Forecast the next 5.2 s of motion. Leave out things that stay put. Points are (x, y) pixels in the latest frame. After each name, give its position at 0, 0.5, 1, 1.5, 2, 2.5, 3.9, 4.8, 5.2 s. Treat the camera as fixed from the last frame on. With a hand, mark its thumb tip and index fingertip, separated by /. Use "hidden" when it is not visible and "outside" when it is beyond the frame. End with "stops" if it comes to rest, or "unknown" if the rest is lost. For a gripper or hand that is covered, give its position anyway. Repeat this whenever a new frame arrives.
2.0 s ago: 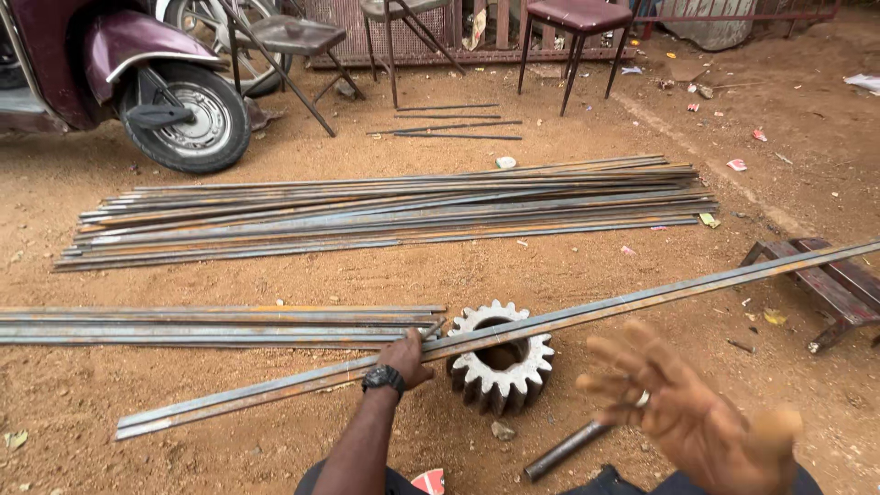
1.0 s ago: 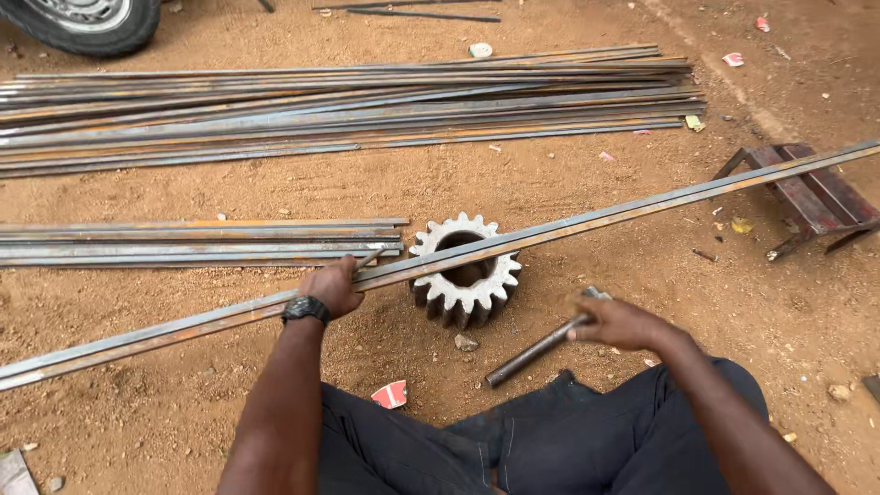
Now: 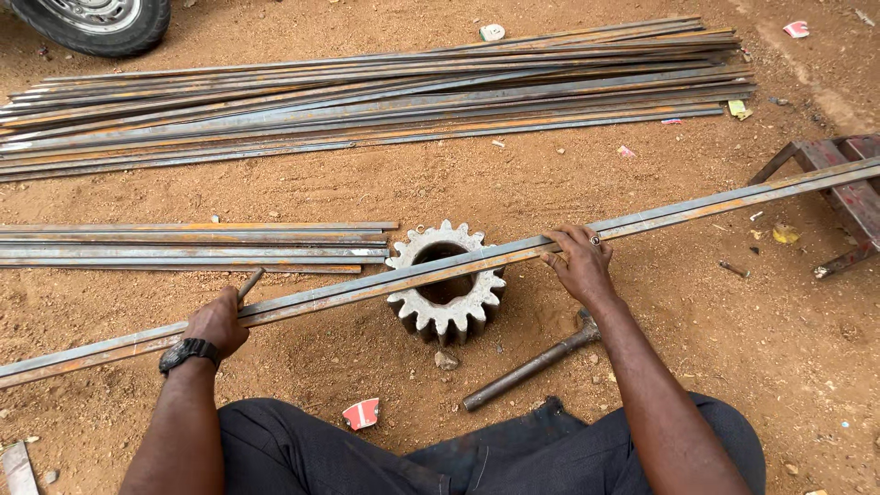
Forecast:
pair of long rusty steel bars: (447, 268) (418, 284) (428, 284) (490, 258) (456, 288) (475, 270) stops
metal-handled hammer: (543, 360) (543, 360) (543, 360) (564, 357) (588, 374) (565, 373) (550, 373) (554, 374) (571, 331)
small steel chisel: (246, 287) (263, 294) (303, 270) (345, 256) (392, 240) (446, 222) (463, 227) (476, 234) (483, 238)
left hand: (238, 324)/(239, 310) (245, 326)/(251, 314) (304, 309)/(303, 294) (459, 290)/(458, 290) (326, 300)/(320, 291) (465, 243)/(457, 237) (481, 246)/(466, 239) (483, 250)/(472, 240) (483, 253)/(475, 245)
right hand: (544, 263)/(547, 236) (547, 267)/(551, 243) (569, 316)/(593, 296) (586, 342)/(587, 352) (586, 343)/(583, 354) (562, 337)/(553, 357) (550, 339)/(543, 341) (557, 339)/(546, 349) (554, 344)/(567, 319)

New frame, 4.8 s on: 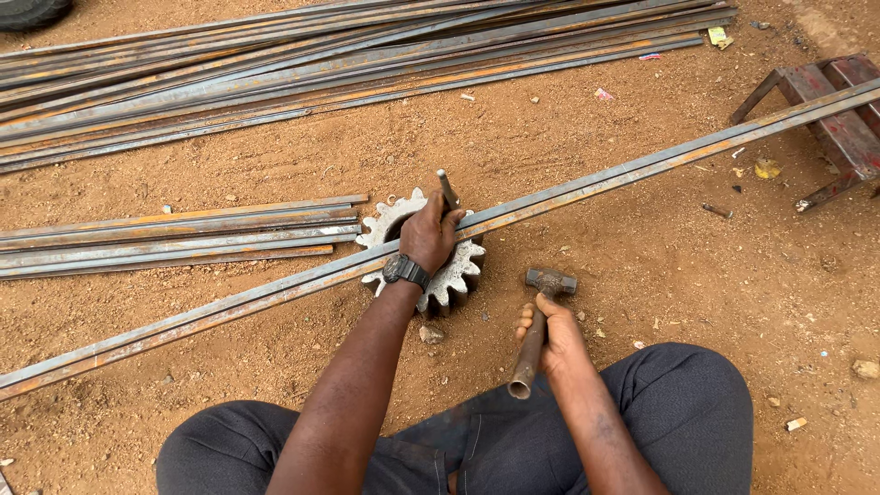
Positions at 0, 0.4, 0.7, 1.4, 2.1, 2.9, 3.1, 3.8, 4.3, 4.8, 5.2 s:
pair of long rusty steel bars: (461, 228) (461, 228) (461, 228) (461, 228) (461, 228) (461, 228) (461, 228) (433, 235) (428, 233) (400, 240) (352, 254)
metal-handled hammer: (538, 326) (553, 284) (585, 137) (589, 342) (578, 343) (652, 257) (641, 182) (567, 310) (527, 309) (536, 308) (536, 308)
small steel chisel: (448, 194) (456, 198) (450, 205) (423, 184) (437, 190) (464, 209) (464, 209) (399, 230) (358, 244) (336, 243) (196, 278)
left hand: (457, 210)/(445, 201) (457, 213)/(449, 206) (453, 218)/(446, 212) (442, 208)/(437, 201) (454, 215)/(446, 209) (462, 226)/(457, 212) (463, 223)/(459, 206) (368, 233)/(365, 222) (351, 286)/(334, 261) (332, 276)/(323, 247) (191, 313)/(185, 292)
right hand: (539, 292)/(529, 303) (535, 301)/(547, 273) (508, 237)/(570, 144) (563, 323)/(575, 298) (557, 322)/(572, 300) (589, 346)/(676, 291) (552, 271)/(623, 196) (553, 311)/(578, 284) (530, 307)/(567, 254) (587, 217)/(568, 165) (551, 213)/(539, 179)

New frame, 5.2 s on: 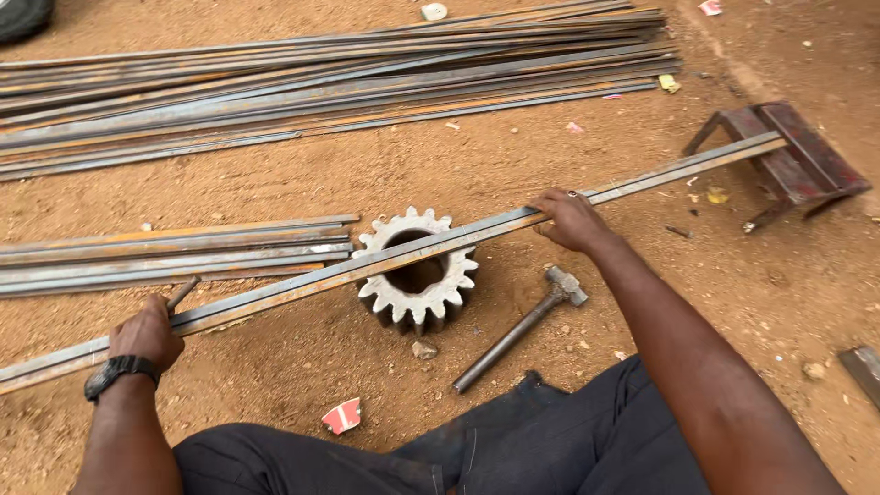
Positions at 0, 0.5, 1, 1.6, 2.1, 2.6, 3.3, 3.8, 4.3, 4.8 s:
pair of long rusty steel bars: (357, 269) (358, 272) (363, 270) (381, 264) (359, 280) (305, 287) (288, 284) (303, 282) (292, 287) (292, 287)
metal-handled hammer: (528, 323) (528, 323) (528, 323) (528, 323) (528, 323) (528, 323) (528, 323) (528, 323) (527, 324) (561, 335)
small steel chisel: (179, 296) (269, 263) (423, 194) (436, 195) (413, 203) (298, 247) (233, 262) (236, 266) (238, 222) (316, 232)
left hand: (171, 333)/(166, 311) (278, 307)/(258, 278) (441, 214)/(434, 212) (454, 216)/(445, 213) (434, 220)/(429, 217) (303, 298)/(285, 268) (221, 304)/(222, 283) (227, 311)/(225, 289) (282, 245)/(268, 235) (339, 242)/(334, 235)
right hand: (541, 235)/(529, 204) (533, 242)/(521, 220) (533, 244)/(521, 221) (516, 267)/(514, 222) (553, 236)/(552, 207) (561, 230)/(558, 209) (481, 251)/(481, 230) (478, 247)/(478, 221) (500, 332)/(535, 316) (547, 305)/(539, 311)

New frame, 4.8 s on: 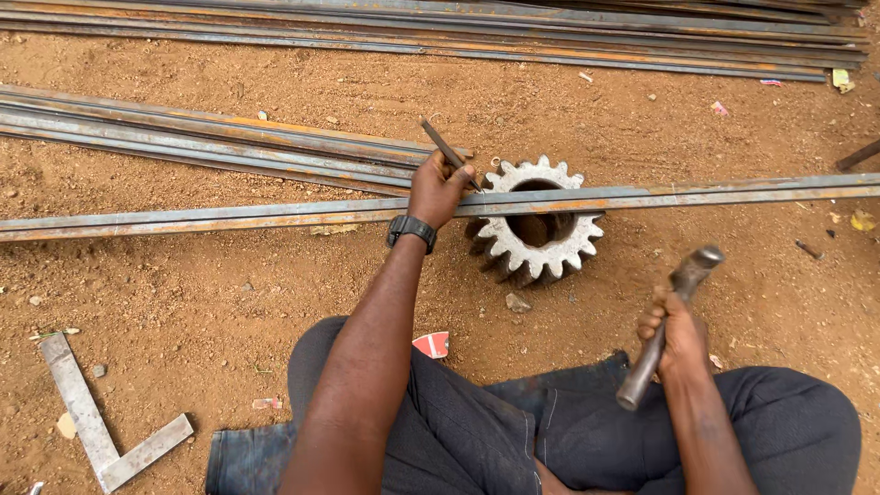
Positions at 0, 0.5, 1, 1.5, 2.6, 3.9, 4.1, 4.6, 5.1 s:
metal-handled hammer: (667, 323) (623, 316) (614, 319) (614, 304) (603, 312) (660, 241) (834, 160) (617, 305) (616, 341)
small steel chisel: (448, 151) (458, 147) (457, 150) (490, 165) (466, 151) (496, 175) (493, 178) (468, 145) (480, 176)
left hand: (469, 168)/(464, 159) (479, 168)/(473, 163) (478, 170)/(472, 162) (494, 178)/(482, 170) (485, 177)/(481, 162) (498, 196)/(488, 182) (495, 197)/(485, 185) (475, 168)/(476, 157) (454, 207)/(459, 181)
right hand: (670, 289)/(656, 293) (603, 308)/(595, 312) (599, 311)/(596, 321) (599, 301)/(602, 294) (582, 311)/(605, 264) (638, 275)/(674, 199) (714, 177)/(810, 68) (595, 300)/(619, 254) (599, 332)/(601, 327)

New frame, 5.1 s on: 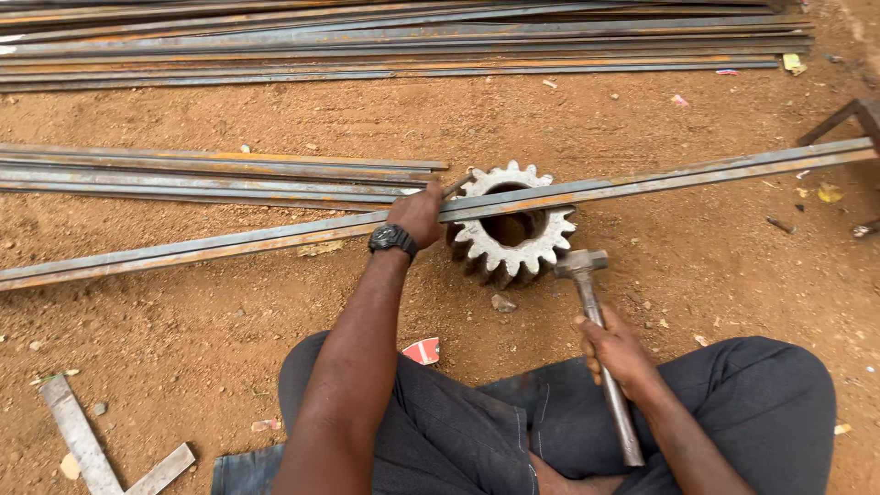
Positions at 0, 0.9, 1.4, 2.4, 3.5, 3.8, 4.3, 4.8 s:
pair of long rusty steel bars: (378, 223) (330, 243) (313, 224) stops
metal-handled hammer: (598, 330) (580, 338) (584, 336) (586, 337) (588, 331) (622, 275) (512, 180) (583, 291)
small steel chisel: (452, 188) (439, 202) (408, 180) (408, 141) (438, 159) (462, 174) (463, 176) (448, 164)
left hand: (431, 220)/(434, 195) (422, 253)/(415, 214) (389, 210)/(394, 193) (427, 188)/(422, 163) (456, 182)/(450, 174) (463, 191)/(454, 181) (456, 187)/(456, 180) (463, 188)/(457, 182)
right hand: (579, 321)/(581, 318) (557, 329)/(566, 325) (561, 328)/(568, 320) (562, 328)/(572, 318) (569, 322)/(574, 312) (604, 288)/(629, 236) (528, 177)/(546, 100) (569, 308)/(583, 251)

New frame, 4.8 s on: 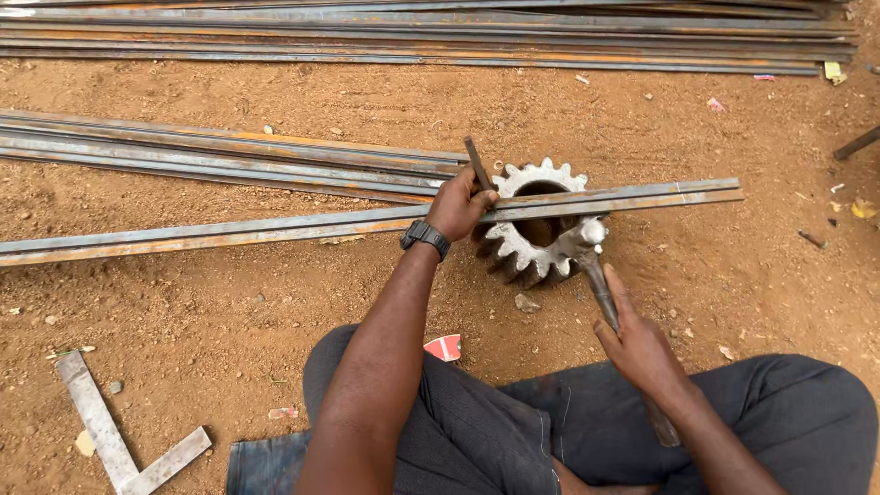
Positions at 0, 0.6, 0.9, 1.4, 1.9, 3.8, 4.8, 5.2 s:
pair of long rusty steel bars: (333, 224) (333, 224) (333, 224) (333, 224) (333, 224) (170, 239) (267, 243) (250, 231)
metal-handled hammer: (612, 309) (601, 312) (598, 311) (597, 312) (852, 214) hidden (597, 319) (597, 319)
small steel chisel: (478, 168) (478, 170) (478, 171) (479, 173) (495, 193) (357, 183) (451, 197) (415, 189)
left hand: (492, 194)/(486, 187) (492, 198)/(487, 192) (492, 199)/(487, 192) (493, 200)/(488, 189) (495, 209)/(485, 204) (341, 224)/(350, 199) (433, 240)/(427, 203) (398, 247)/(398, 212)
right hand: (596, 327)/(615, 268) (585, 327)/(609, 268) (584, 325)/(607, 269) (583, 326)/(606, 271) (690, 235)/(764, 139) (410, 164)/(417, 131) (564, 227)/(560, 204) (527, 230)/(523, 206)

